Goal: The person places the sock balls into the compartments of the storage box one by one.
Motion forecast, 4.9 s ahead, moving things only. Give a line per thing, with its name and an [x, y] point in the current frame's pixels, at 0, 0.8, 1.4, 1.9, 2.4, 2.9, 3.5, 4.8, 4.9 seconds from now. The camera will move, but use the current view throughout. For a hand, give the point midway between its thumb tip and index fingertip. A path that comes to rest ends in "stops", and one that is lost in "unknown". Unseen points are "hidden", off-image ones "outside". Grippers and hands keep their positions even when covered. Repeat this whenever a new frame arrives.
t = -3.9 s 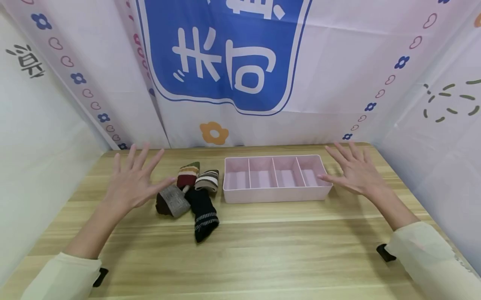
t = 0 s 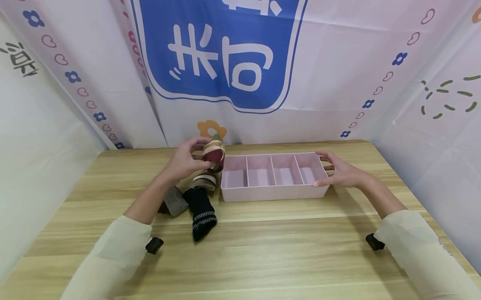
maroon, cream and orange striped sock ball: [214, 154] [243, 157] [263, 159] [278, 159] [291, 160] [304, 159] [311, 167] [306, 172] [306, 172]
left hand: [206, 153] [236, 156] [257, 157] [273, 156] [286, 156] [298, 157] [307, 161] [287, 158] [281, 158]

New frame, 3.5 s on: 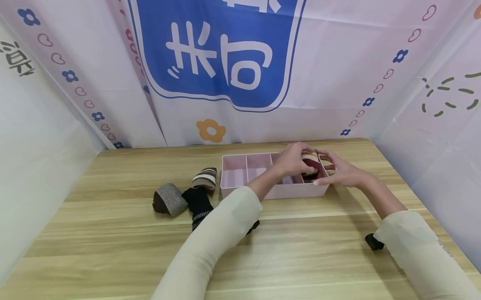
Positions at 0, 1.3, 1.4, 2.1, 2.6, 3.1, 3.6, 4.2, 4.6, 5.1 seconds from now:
brown and white striped sock ball: [204, 179] [204, 179] [204, 179] [204, 179] [204, 179] [207, 178] [206, 176] [204, 175] [205, 173] [204, 168]
left hand: [307, 160] [286, 157] [280, 157] [234, 164] [207, 170] [206, 176] [206, 174] [201, 173] [201, 171] [201, 165]

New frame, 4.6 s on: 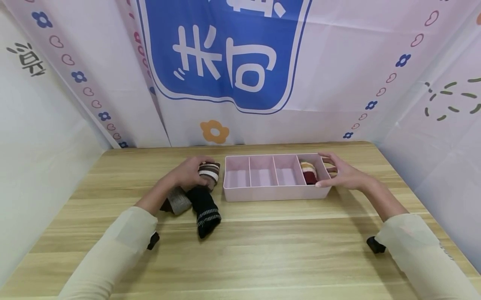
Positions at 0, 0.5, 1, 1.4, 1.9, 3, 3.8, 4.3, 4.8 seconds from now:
brown and white striped sock ball: [209, 173] [208, 168] [209, 163] [211, 160] [212, 159] [227, 158] [245, 159] [261, 159] [275, 162]
left hand: [205, 171] [205, 166] [205, 162] [206, 160] [209, 161] [220, 160] [238, 161] [255, 160] [270, 162]

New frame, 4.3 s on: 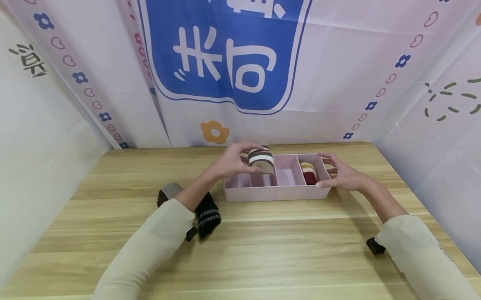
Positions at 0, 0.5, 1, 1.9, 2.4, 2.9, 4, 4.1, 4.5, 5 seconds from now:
brown and white striped sock ball: [261, 159] [275, 163] [286, 166] [287, 174] stops
left hand: [255, 161] [270, 163] [282, 164] [285, 176] [282, 171] [263, 164] [220, 174] [218, 176] [208, 185] [204, 197]

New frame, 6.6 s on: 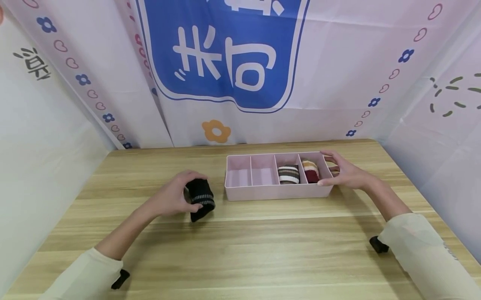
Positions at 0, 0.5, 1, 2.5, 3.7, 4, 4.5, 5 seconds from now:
black sock ball with gray stripes: [201, 198] [206, 183] [223, 172] [265, 169] stops
left hand: [199, 192] [203, 176] [218, 166] [262, 164] [264, 171] [257, 170] [226, 168] [197, 180]

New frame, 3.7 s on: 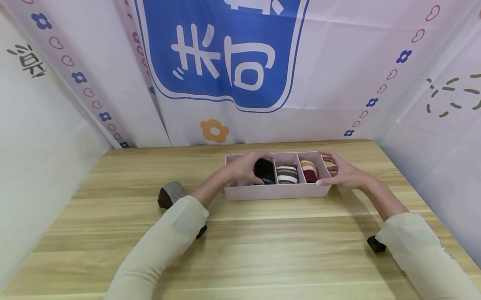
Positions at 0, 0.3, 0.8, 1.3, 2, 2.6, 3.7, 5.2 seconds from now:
gray and dark brown sock ball: [171, 194] [171, 194] [171, 194] [171, 194] [171, 194] [176, 198] [180, 195] [213, 168]
left hand: [262, 171] [256, 169] [225, 167] [195, 180] [179, 193] [176, 196] [179, 190] [209, 166]

